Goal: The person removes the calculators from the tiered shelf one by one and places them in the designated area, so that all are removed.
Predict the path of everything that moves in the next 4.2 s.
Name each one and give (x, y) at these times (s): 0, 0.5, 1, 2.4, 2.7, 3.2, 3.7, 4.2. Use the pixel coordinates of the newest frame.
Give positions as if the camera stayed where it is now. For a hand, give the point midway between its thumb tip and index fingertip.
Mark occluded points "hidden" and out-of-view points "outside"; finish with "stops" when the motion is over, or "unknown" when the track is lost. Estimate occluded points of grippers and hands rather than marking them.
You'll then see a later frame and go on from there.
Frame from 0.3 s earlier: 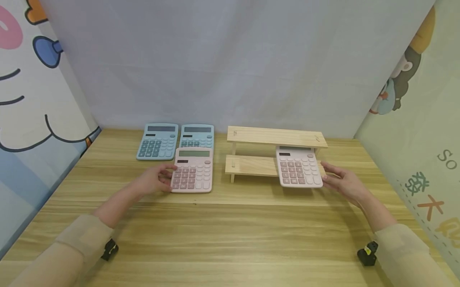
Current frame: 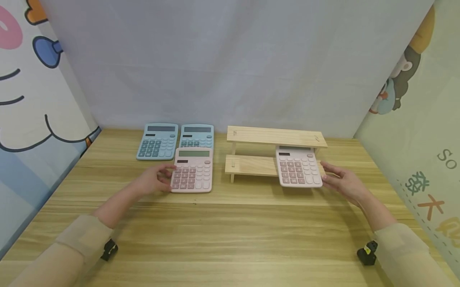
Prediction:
left hand: (175, 176) (180, 170) (196, 166) (251, 168) (258, 169) (270, 170) (275, 172) (276, 173)

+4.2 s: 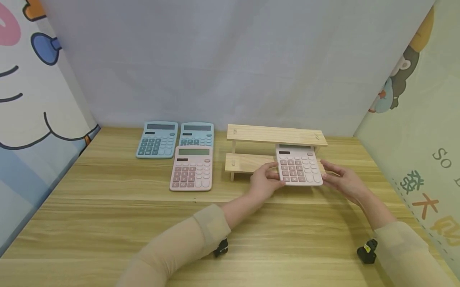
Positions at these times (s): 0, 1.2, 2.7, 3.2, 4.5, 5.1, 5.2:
pink calculator: (298, 164) (296, 167) (291, 170) (286, 168) (249, 148) (218, 142) (213, 142)
left hand: (275, 171) (274, 174) (268, 178) (262, 174) (223, 157) (194, 152) (189, 152)

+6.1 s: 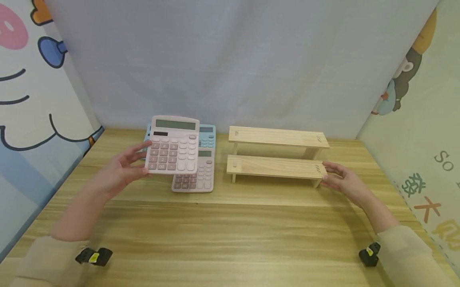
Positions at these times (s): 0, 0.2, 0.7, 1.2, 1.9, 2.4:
pink calculator: (172, 145) (165, 147) (155, 154) (153, 160) (152, 166) (151, 167)
left hand: (154, 154) (147, 157) (139, 161) (137, 165) (137, 171) (137, 173)

